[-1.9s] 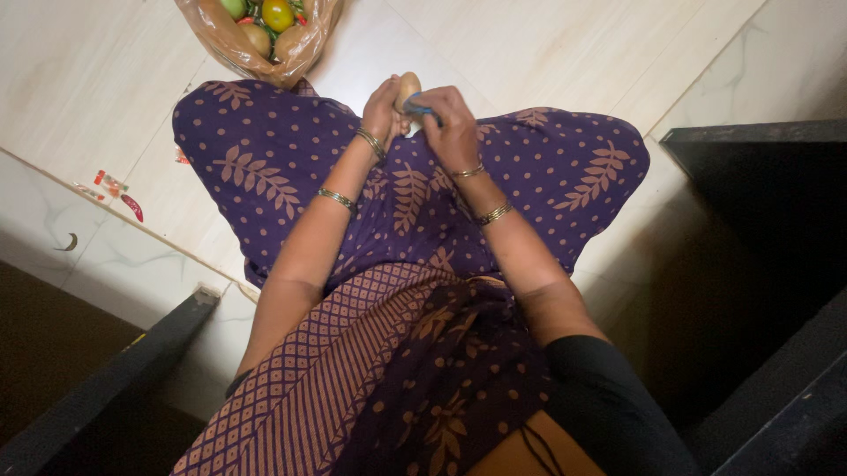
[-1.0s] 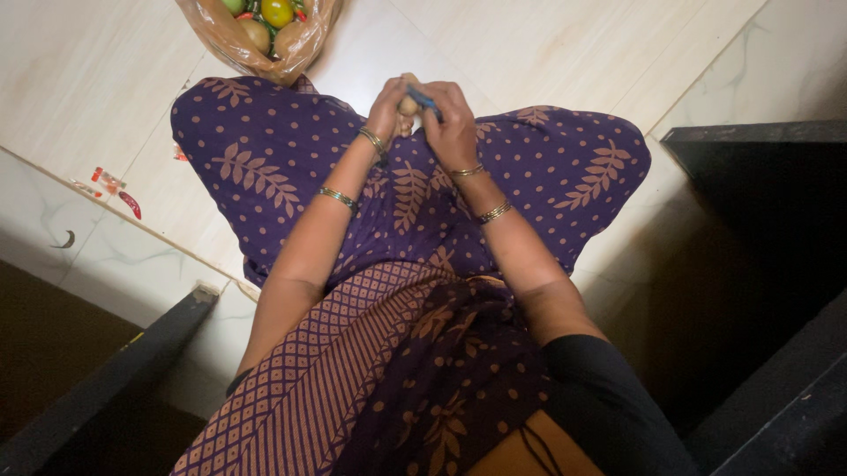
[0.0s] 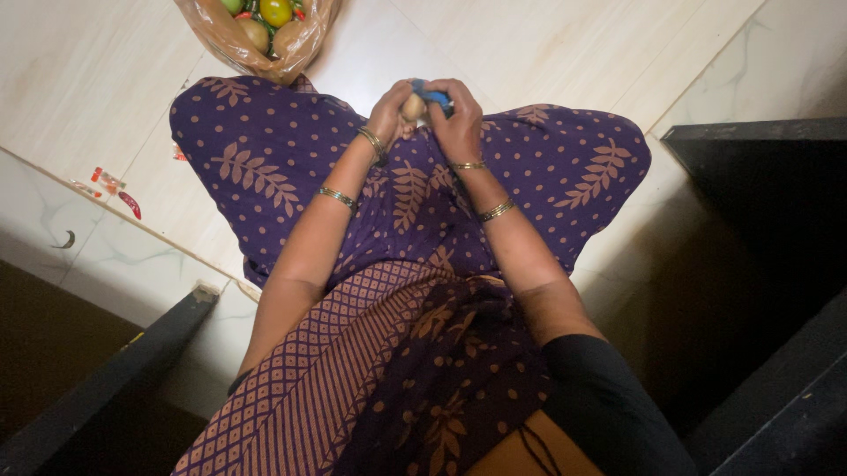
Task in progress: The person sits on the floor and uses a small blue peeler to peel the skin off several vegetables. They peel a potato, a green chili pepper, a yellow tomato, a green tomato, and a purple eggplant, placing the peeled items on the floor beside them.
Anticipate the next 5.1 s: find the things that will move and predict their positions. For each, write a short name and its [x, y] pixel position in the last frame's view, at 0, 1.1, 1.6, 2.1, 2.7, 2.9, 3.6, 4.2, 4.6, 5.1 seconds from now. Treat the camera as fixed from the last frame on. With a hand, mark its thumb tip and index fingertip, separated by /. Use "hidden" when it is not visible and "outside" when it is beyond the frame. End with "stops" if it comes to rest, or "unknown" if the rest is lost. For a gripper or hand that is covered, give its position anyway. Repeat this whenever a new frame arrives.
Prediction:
small blue cloth: [433, 97] [411, 110] [431, 95] [403, 111] [420, 98] [424, 108] [466, 20] outside outside [456, 47]
brown potato: [413, 103] [406, 90] [411, 102] [401, 88] [410, 102] [412, 105] [451, 35] outside outside outside
left hand: [407, 81]/[424, 89] [390, 69]/[416, 83] [407, 76]/[424, 89] [386, 69]/[408, 68] [399, 69]/[418, 82] [405, 71]/[417, 86] [414, 83]/[410, 73] [262, 51]/[255, 31] [259, 61]/[254, 43] [267, 48]/[260, 34]
right hand: [429, 94]/[427, 85] [414, 108]/[406, 100] [428, 97]/[424, 89] [406, 114]/[401, 105] [405, 110]/[412, 75] [402, 120]/[412, 78] [445, 61]/[444, 26] outside outside [455, 56]/[464, 36]

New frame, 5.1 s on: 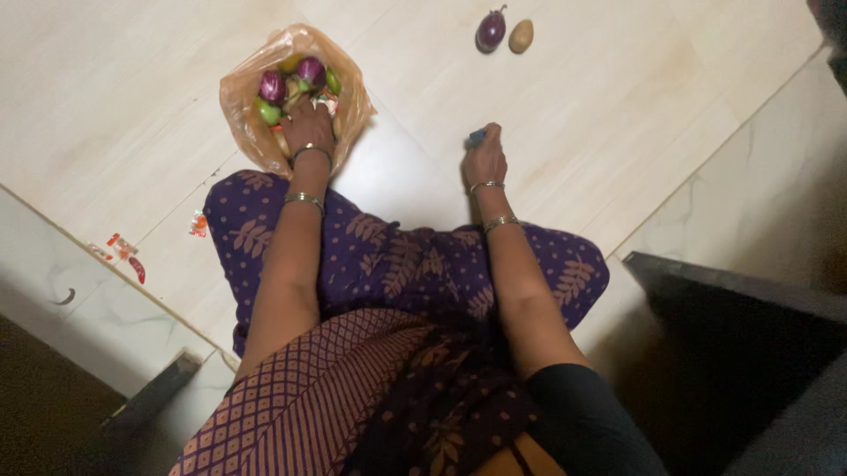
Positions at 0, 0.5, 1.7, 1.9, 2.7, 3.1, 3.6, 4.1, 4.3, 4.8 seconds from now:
small blue cloth: [476, 138] [441, 185] [426, 191] [438, 185] [441, 182] [436, 183] [437, 182] [443, 179] [433, 185] [443, 180]
green chili pepper: hidden hidden [420, 177] [422, 176] [431, 174] [435, 173] [434, 180] [433, 187] [432, 173] [436, 188]
left hand: [321, 123]/[318, 112] [310, 100]/[307, 102] [415, 177]/[421, 174] [424, 192]/[430, 176] stops
right hand: [475, 144]/[484, 130] [439, 187]/[442, 177] [429, 194]/[424, 184] [440, 186]/[436, 177] [441, 184]/[441, 175] [438, 184]/[436, 175] [440, 183]/[438, 173] [445, 184]/[441, 172] [438, 186]/[433, 175] [446, 182]/[442, 173]

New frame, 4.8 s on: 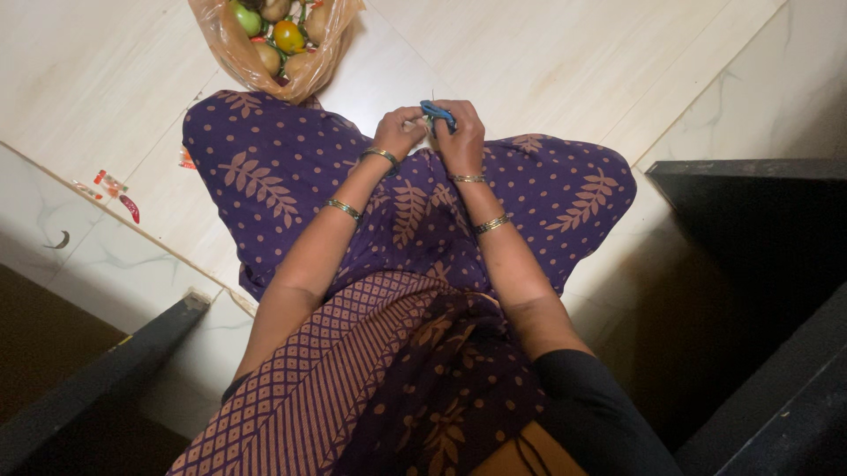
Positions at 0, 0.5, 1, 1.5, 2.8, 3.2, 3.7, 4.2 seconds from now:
green chili pepper: [431, 123] [428, 124] [424, 107] [429, 126] [426, 125] [427, 109] [427, 126] [430, 127]

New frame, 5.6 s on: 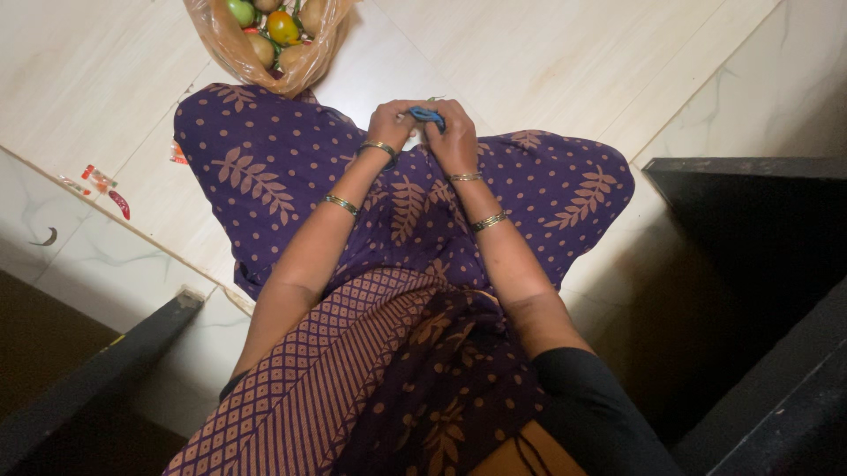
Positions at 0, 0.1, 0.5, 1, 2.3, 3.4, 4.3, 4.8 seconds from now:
small blue cloth: [426, 115] [430, 115] [439, 113] [436, 114] [432, 115] [433, 110] [440, 32] [447, 74]
green chili pepper: [431, 100] [432, 101] hidden hidden [428, 102] [433, 95] [442, 15] [435, 28]
left hand: [417, 115]/[424, 107] [418, 116]/[424, 109] [424, 121]/[426, 114] [422, 119]/[425, 112] [420, 114]/[421, 110] [280, 15]/outside [275, 17]/[271, 3] [302, 53]/outside
right hand: [431, 118]/[429, 108] [431, 116]/[430, 107] [441, 116]/[440, 105] [438, 115]/[435, 106] [433, 115]/[430, 106] [433, 113]/[427, 101] [442, 33]/[440, 26] [446, 78]/[454, 56]

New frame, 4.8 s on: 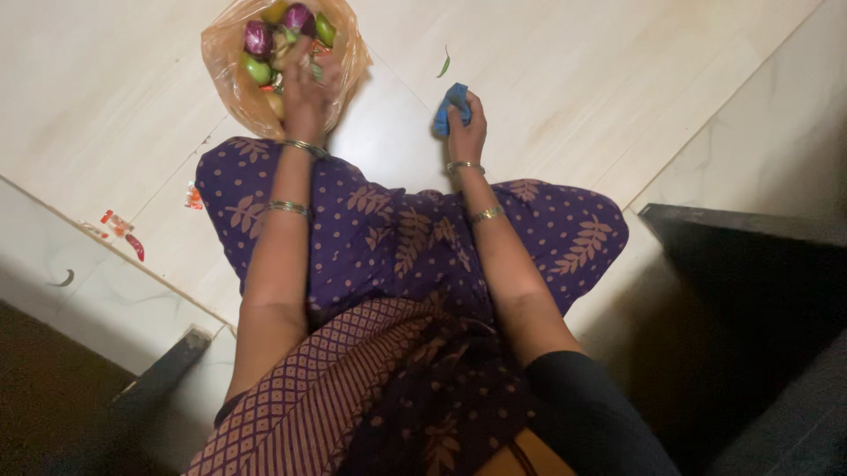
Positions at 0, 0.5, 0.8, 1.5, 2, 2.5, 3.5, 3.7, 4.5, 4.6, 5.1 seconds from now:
small blue cloth: [453, 107] [438, 148] [425, 153] [427, 154] [435, 151] [428, 156] [434, 153] [428, 157] [427, 156] [424, 158] [435, 151]
green chili pepper: hidden [426, 140] [425, 138] [427, 141] [428, 161] [428, 143] [429, 162] [427, 143] [427, 141] [424, 141] [431, 161]
left hand: [326, 88]/[306, 40] [421, 156]/[423, 148] [418, 161]/[422, 150] [419, 163]/[423, 153] [426, 165]/[425, 151] [420, 164]/[424, 147] stops
right hand: [451, 110]/[459, 91] [442, 150]/[439, 142] [430, 158]/[423, 145] [432, 156]/[427, 147] [437, 152]/[433, 143] [434, 158]/[426, 148] [440, 156]/[435, 146] [433, 159]/[423, 148] [432, 157]/[425, 146] [431, 160]/[424, 149] [438, 153]/[432, 142]

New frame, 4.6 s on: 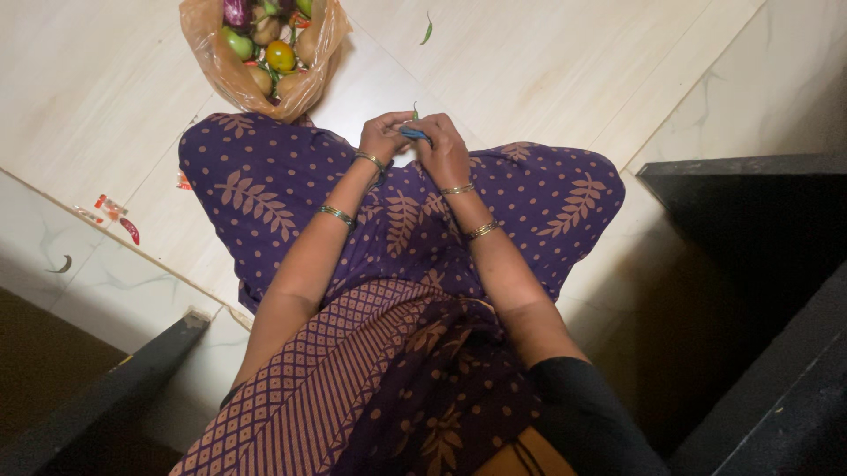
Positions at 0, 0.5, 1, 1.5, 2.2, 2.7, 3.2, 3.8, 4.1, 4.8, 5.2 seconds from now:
small blue cloth: [414, 134] [425, 125] [417, 133] [426, 127] [426, 127] [418, 132] [430, 125] [421, 131] [421, 127] [424, 126] [416, 131]
green chili pepper: [414, 115] [423, 136] [416, 115] [421, 114] [421, 138] [417, 115] [422, 136] [418, 115] stops

